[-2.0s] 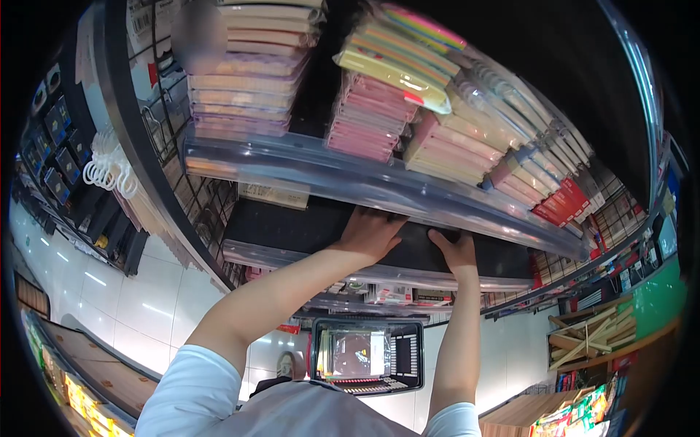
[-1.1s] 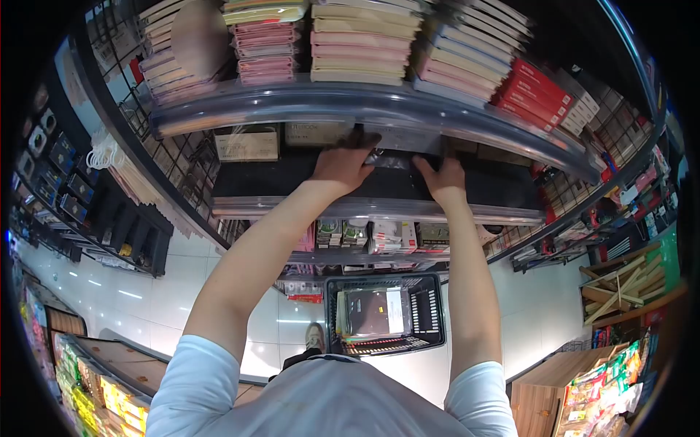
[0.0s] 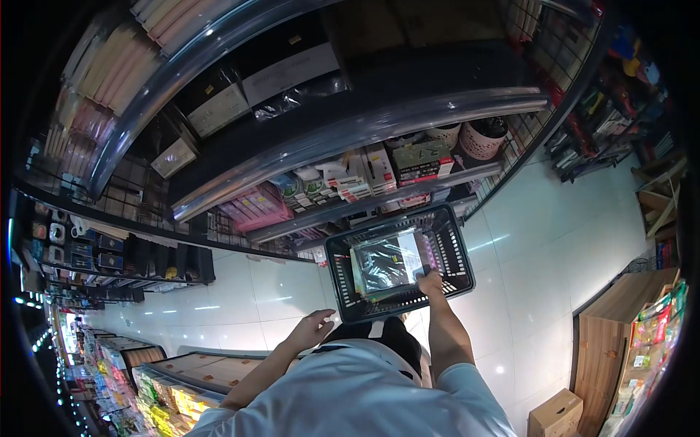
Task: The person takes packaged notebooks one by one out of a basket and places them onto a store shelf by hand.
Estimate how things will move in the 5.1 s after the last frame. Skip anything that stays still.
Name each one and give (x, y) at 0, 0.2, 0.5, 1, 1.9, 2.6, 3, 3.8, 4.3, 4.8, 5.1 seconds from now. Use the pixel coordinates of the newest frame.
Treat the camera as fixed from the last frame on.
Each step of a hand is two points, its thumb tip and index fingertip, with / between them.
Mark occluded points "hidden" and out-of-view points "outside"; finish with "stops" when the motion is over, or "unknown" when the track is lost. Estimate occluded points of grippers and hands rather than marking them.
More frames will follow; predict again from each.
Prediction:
brown wrapped notebook with white band: (390, 261) (391, 261) (388, 263) (379, 270) (349, 264) (299, 123) (310, 72) (322, 71) (312, 75) (291, 83) (291, 85)
left hand: (333, 324)/(333, 312) (334, 317)/(335, 306) (347, 326)/(349, 314) (354, 289)/(372, 306) (322, 299)/(327, 272) (245, 176)/(250, 158) (251, 85)/(251, 82) (270, 129)/(237, 97) (262, 131)/(228, 99) stops
right hand: (415, 274)/(432, 271) (413, 278)/(431, 276) (413, 277)/(423, 277) (397, 292)/(396, 295) (382, 269)/(384, 259) (325, 102)/(330, 109) (326, 41)/(338, 25) (332, 34)/(354, 24) (317, 38)/(338, 22) (332, 93)/(331, 88) (401, 220)/(395, 219)

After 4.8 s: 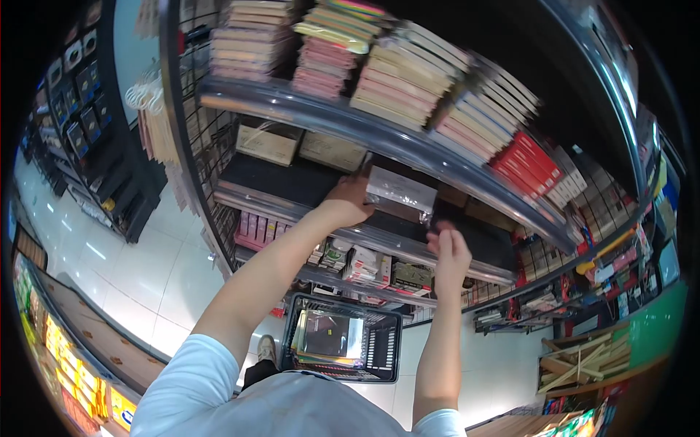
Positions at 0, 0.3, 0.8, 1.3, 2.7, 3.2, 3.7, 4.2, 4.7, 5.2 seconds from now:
brown wrapped notebook with white band: (332, 335) (332, 335) (332, 335) (333, 335) (350, 330) (365, 317) (404, 226) (397, 191) (397, 198) (403, 194)
left hand: (371, 209)/(366, 161) (369, 206)/(365, 161) (352, 311)/(355, 295) (296, 378)/(294, 369) (334, 353)/(341, 345) (324, 341)/(346, 320) (362, 231)/(364, 196) (380, 169)/(374, 149) (374, 179)/(365, 154) (369, 204)/(371, 177)
right hand: (444, 233)/(439, 225) (410, 317)/(403, 314) (373, 358)/(371, 357) (352, 357)/(363, 355) (345, 385)/(337, 387) (404, 344)/(405, 333) (432, 242)/(433, 239) (428, 182)/(442, 178) (430, 197)/(447, 189) (412, 302)/(405, 300)

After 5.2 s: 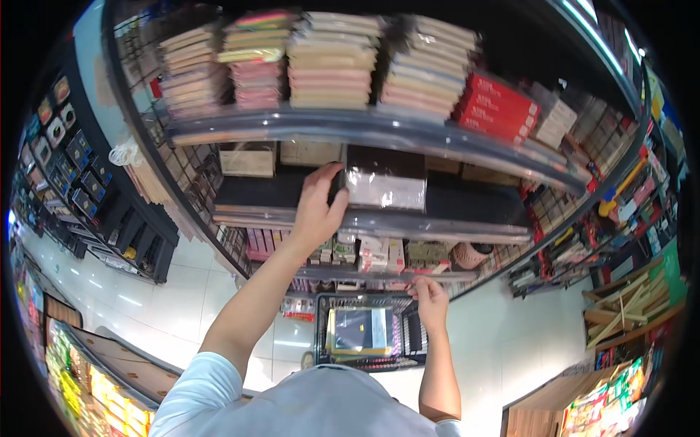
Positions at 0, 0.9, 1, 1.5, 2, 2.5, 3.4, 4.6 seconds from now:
navy wrapped notebook with white band: (360, 329) (361, 329) (360, 329) (365, 327) (372, 332) (381, 328) (394, 195) (381, 176)
left hand: (344, 192)/(339, 166) (319, 365)/(318, 357) (319, 367)/(318, 360) (336, 368)/(332, 365) (360, 338)/(373, 354) (366, 351)/(370, 346) (362, 198)/(354, 182) (360, 188)/(355, 154)
right hand: (421, 280)/(415, 279) (382, 344)/(394, 340) (381, 344)/(392, 341) (380, 339)/(381, 346) (383, 350)/(383, 355) (424, 342)/(420, 347) (428, 183)/(431, 181) (408, 159)/(424, 156)

